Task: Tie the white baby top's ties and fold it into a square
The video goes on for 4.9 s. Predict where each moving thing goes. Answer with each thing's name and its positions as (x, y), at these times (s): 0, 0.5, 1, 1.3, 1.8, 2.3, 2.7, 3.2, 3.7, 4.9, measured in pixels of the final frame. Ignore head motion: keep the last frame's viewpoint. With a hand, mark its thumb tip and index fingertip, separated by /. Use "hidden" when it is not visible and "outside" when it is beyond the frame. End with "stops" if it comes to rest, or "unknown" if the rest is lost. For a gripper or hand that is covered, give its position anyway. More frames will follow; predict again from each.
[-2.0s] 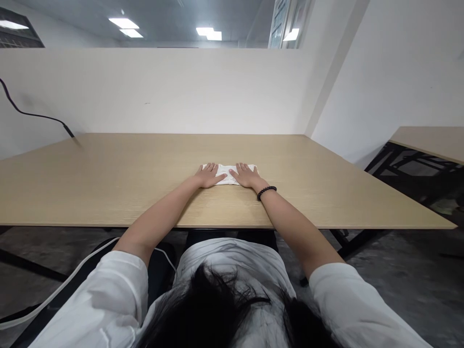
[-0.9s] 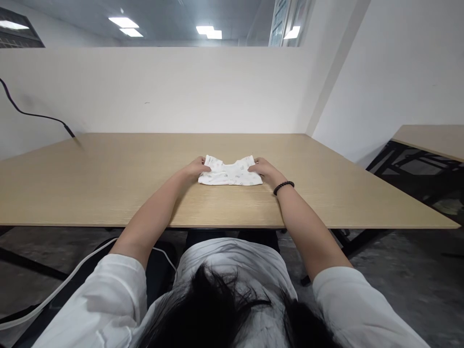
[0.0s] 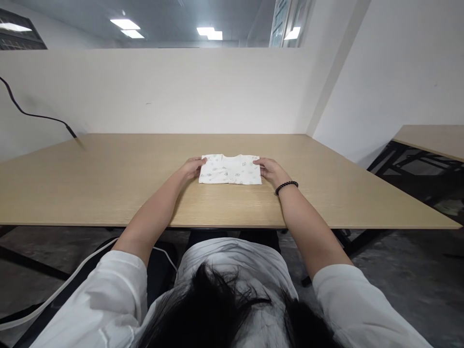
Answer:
white patterned baby top: (230, 170) (228, 175) (227, 186) (231, 250) (233, 261) (237, 262) (232, 263) (234, 261) (236, 263) (235, 271)
left hand: (209, 162)/(208, 162) (216, 170)/(216, 160) (221, 190)/(224, 185) (217, 251)/(231, 251) (230, 251)/(235, 250) (234, 258)/(230, 258) (232, 269)/(227, 262) (237, 269)/(233, 262) (237, 266)/(233, 261) (225, 261)/(231, 262)
right hand: (253, 165)/(253, 161) (241, 167)/(244, 157) (233, 185)/(228, 186) (238, 262)/(236, 262) (238, 247)/(237, 249) (245, 248)/(246, 249) (236, 265)/(234, 262) (240, 258)/(237, 258) (243, 263)/(239, 261) (250, 257)/(237, 247)

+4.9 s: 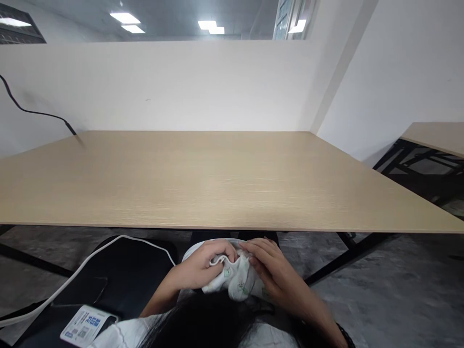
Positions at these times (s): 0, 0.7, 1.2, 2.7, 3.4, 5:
white patterned baby top: (236, 276) (238, 276) (239, 276) (253, 290) (251, 280) (265, 224)
left hand: (226, 265)/(232, 266) (244, 272)/(240, 268) (243, 275)/(240, 273) (244, 308)/(247, 296) (226, 258)/(230, 260) (218, 156)/(196, 172)
right hand: (253, 261)/(238, 251) (251, 263)/(249, 268) (253, 264)/(250, 272) (278, 296)/(280, 300) (263, 257)/(261, 264) unknown

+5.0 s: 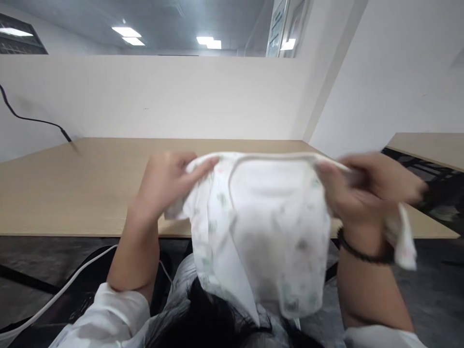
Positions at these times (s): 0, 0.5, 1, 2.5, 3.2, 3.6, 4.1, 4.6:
white patterned baby top: (260, 232) (238, 200) (241, 205) (239, 204) stops
left hand: (214, 165)/(193, 180) (215, 175)/(210, 171) (236, 189)/(236, 191) (232, 185)/(233, 183) (233, 183)/(233, 187) (233, 182)/(227, 188) (230, 183)/(228, 186) (229, 184)/(231, 184)

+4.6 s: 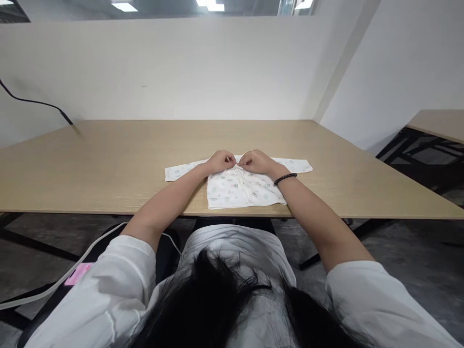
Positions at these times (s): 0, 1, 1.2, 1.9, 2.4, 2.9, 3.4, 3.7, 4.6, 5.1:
left hand: (233, 166)/(236, 166) (232, 166)/(235, 166) (231, 165)/(235, 166) (235, 175)/(233, 174) (232, 175)/(232, 175) (234, 174)/(231, 175) (239, 172)/(234, 174) stops
right hand: (241, 168)/(238, 171) (244, 168)/(236, 168) (240, 168)/(238, 171) (240, 173)/(242, 174) (238, 178)/(241, 175) (240, 176)/(241, 173) (242, 167)/(249, 168) (242, 171)/(241, 170) (242, 172)/(241, 173) (243, 173)/(243, 174)

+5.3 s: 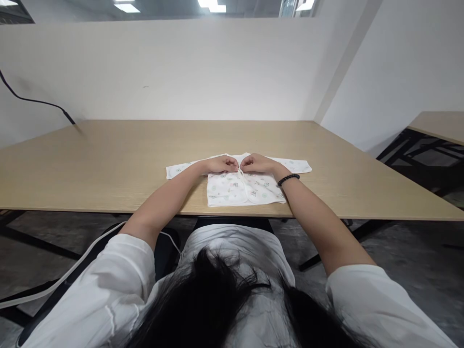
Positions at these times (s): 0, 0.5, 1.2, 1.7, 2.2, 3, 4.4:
left hand: (239, 173)/(238, 173) (242, 167)/(234, 173) (237, 173)/(238, 168) (235, 173)/(239, 170) (242, 181)/(235, 181) (244, 186)/(242, 183) (242, 182)/(239, 183)
right hand: (244, 173)/(245, 174) (244, 170)/(243, 171) (241, 174)/(245, 173) (237, 186)/(253, 178) (247, 180)/(252, 179) stops

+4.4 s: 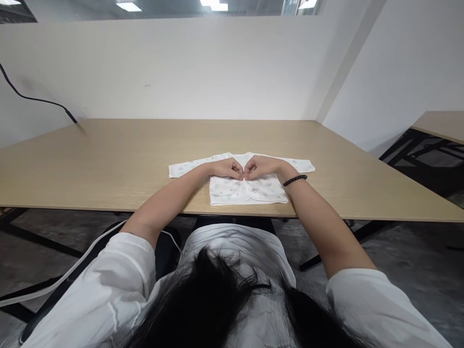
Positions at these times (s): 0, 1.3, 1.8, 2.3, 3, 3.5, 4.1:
white patterned baby top: (245, 186) (245, 186) (246, 185) (240, 181) (241, 179) (240, 176) (242, 174)
left hand: (243, 181)/(240, 182) (240, 182)/(239, 182) (245, 169)/(247, 167) (241, 169)/(242, 161) (223, 155)/(221, 149) unknown
right hand: (249, 181)/(249, 181) (251, 180)/(251, 181) (249, 185)/(256, 178) (249, 203)/(252, 199) (245, 160)/(247, 153) (263, 153)/(264, 152) (285, 163)/(276, 157)

